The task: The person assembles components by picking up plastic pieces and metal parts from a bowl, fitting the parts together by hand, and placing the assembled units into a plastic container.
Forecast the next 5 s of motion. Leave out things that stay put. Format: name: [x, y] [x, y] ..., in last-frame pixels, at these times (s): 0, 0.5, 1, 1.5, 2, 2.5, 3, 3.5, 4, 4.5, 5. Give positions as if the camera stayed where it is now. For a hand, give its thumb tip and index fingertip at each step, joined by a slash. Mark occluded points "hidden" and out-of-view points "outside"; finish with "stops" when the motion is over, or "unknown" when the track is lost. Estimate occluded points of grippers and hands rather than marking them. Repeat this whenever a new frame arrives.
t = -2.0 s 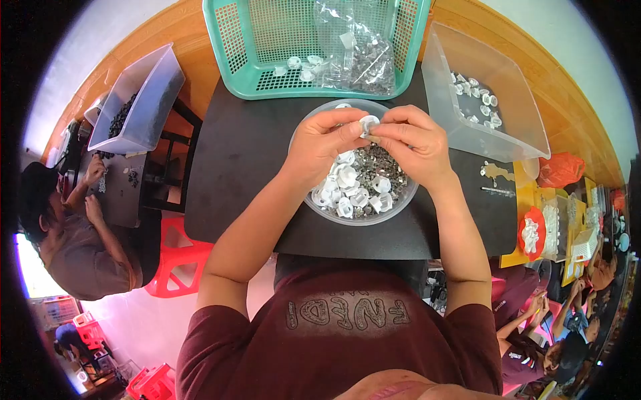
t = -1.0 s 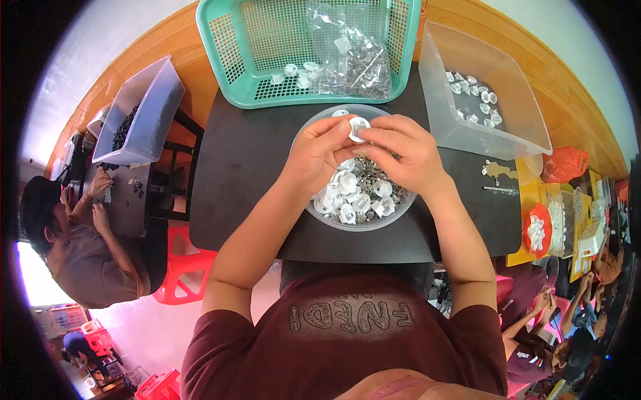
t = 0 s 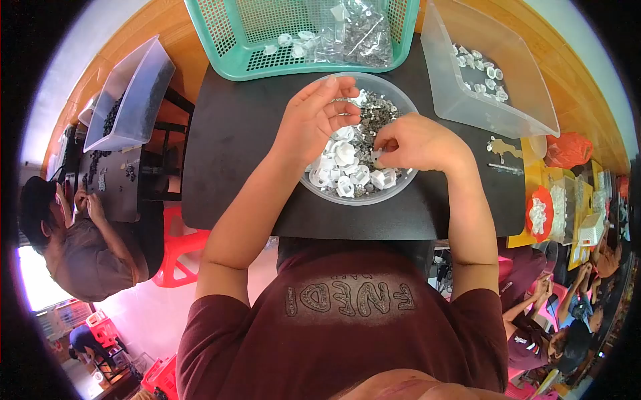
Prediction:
white plastic socket piece: [379, 159] [357, 106] [353, 99] [350, 97] [355, 95] stops
left hand: [327, 78]/[349, 83] [355, 102]/[362, 91] [347, 94]/[355, 88] [341, 90]/[349, 86] [345, 92]/[355, 86] [349, 97]/[358, 87] stops
right hand: [386, 166]/[385, 150] [377, 100]/[360, 104] [376, 101]/[374, 104] [380, 136]/[379, 133] [379, 103]/[379, 96] [375, 104]/[374, 96] [373, 110]/[371, 102] [371, 107]/[368, 99] [368, 105]/[367, 97] [370, 107]/[370, 99] [366, 107]/[367, 92]

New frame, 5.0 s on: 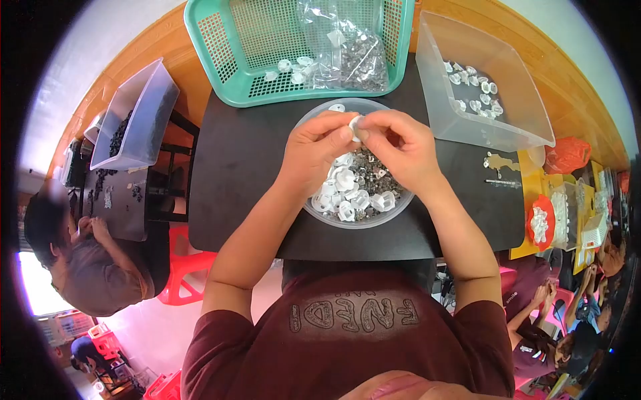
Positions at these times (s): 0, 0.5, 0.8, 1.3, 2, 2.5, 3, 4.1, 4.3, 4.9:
white plastic socket piece: [357, 128] [356, 122] [376, 110] hidden hidden hidden hidden hidden hidden hidden
left hand: [346, 131]/[356, 117] [340, 120]/[353, 109] [335, 114]/[355, 102] [297, 105]/[323, 104] [345, 123]/[347, 113] [348, 127]/[353, 116] [340, 121]/[345, 111] [343, 125]/[349, 116] [343, 129]/[348, 115] [344, 131]/[348, 117]
right hand: [364, 136]/[364, 122] [362, 146]/[360, 123] [386, 125]/[383, 113] [363, 124]/[362, 113] [367, 131]/[358, 114] [375, 112]/[366, 111] [379, 171]/[378, 163] [370, 131]/[369, 123] [371, 134]/[366, 126] [366, 136]/[366, 129]

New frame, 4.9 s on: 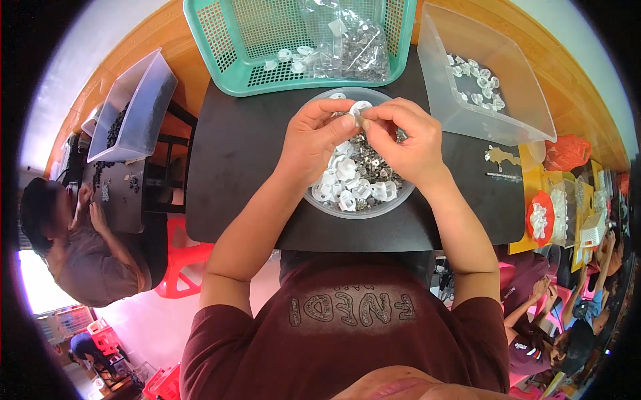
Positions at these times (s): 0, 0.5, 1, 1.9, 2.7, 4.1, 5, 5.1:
white plastic socket piece: hidden hidden hidden [338, 144] [366, 118] [344, 101] [347, 107] [348, 107]
left hand: [346, 118]/[351, 104] [352, 123]/[353, 106] [340, 113]/[350, 103] [296, 95]/[322, 99] [355, 120]/[361, 103] [333, 104]/[343, 93] stops
right hand: [369, 124]/[369, 116] [367, 124]/[371, 116] [366, 129]/[361, 113] [340, 151]/[349, 143] [374, 107]/[358, 119] [374, 114]/[371, 108] [363, 120]/[364, 108] [364, 122]/[364, 111]

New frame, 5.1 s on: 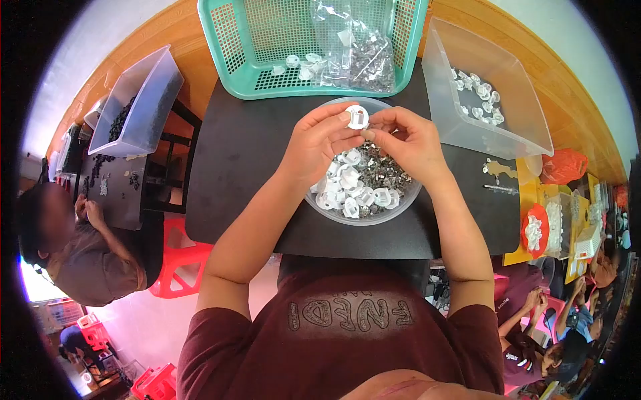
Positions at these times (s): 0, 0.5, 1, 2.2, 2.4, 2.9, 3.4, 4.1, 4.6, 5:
white plastic socket piece: [357, 117] [358, 122] [364, 119] [367, 123] [368, 124] [363, 124] [470, 77] hidden hidden hidden
white plastic socket piece: hidden hidden hidden hidden hidden hidden hidden [352, 146] [356, 148] [359, 121]
left hand: [341, 114]/[354, 104] [342, 117]/[358, 108] [351, 120]/[360, 106] [355, 133]/[360, 111] [358, 134]/[364, 113] [353, 128]/[364, 117] [323, 104]/[341, 100] [324, 107]/[343, 107] [343, 114]/[351, 111] [353, 121]/[361, 112]
right hand: [371, 132]/[371, 122] [376, 133]/[367, 127] [378, 134]/[380, 123] [372, 136]/[375, 126] [373, 136]/[376, 127] [367, 142]/[368, 123] [465, 91]/[476, 72] [358, 152]/[360, 143] [358, 155]/[361, 141] [372, 124]/[367, 111]

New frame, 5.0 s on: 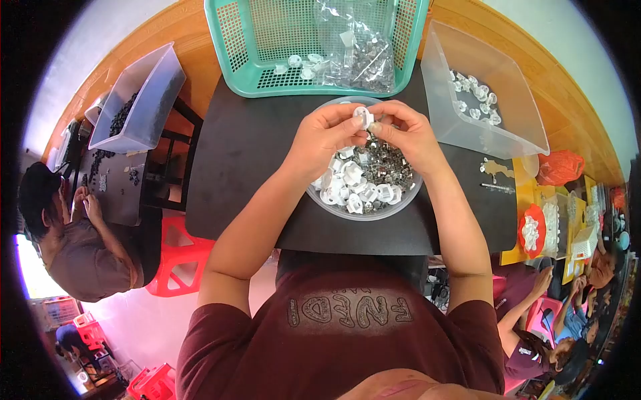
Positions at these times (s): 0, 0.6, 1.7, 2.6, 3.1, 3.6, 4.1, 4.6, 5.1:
left hand: [357, 118]/[365, 110] [357, 121]/[363, 112] [357, 122]/[361, 110] [356, 126]/[364, 111] [355, 132]/[365, 122] [348, 117]/[359, 109] [353, 124]/[362, 111] [354, 124]/[361, 112] [360, 134]/[365, 121]
right hand: [375, 122]/[370, 109] [382, 113]/[376, 112] [381, 128]/[382, 123] [372, 132]/[376, 124] [374, 134]/[378, 129] [377, 131]/[376, 119] [374, 129]/[376, 123] stops

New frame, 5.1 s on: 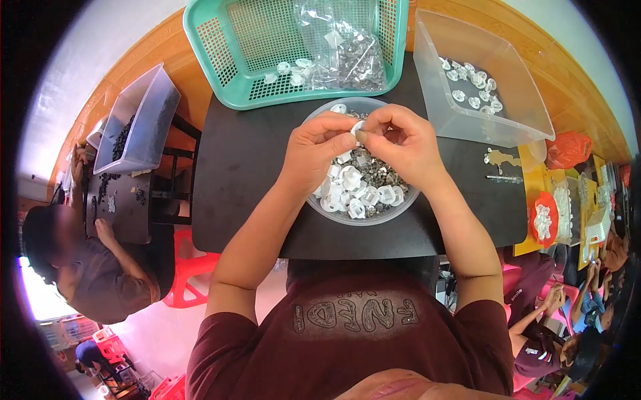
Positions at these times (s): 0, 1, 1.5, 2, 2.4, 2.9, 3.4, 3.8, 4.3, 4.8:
white plastic socket piece: [358, 131] [350, 117] [405, 91] hidden hidden hidden hidden hidden hidden hidden
white plastic socket piece: [339, 109] [339, 109] [339, 109] [339, 109] [350, 122] [350, 116] [358, 121] [348, 113] [348, 114] [357, 122]
small metal clip: hidden hidden hidden hidden hidden hidden hidden hidden [372, 117] [357, 128]
left hand: [350, 140]/[354, 125] [334, 117]/[343, 106] [336, 117]/[343, 93] [306, 108]/[321, 98] [329, 112]/[334, 103] [340, 120]/[351, 103] [350, 128]/[356, 110] [334, 118]/[343, 101] [331, 117]/[342, 102] [343, 128]/[350, 110]
right hand: [363, 135]/[368, 128] [369, 124]/[368, 106] [409, 98]/[418, 88] [357, 142]/[342, 129] [363, 133]/[359, 124] [362, 137]/[362, 123] [368, 118]/[367, 118] [379, 142]/[381, 140] [380, 122]/[381, 113] [371, 136]/[367, 127]

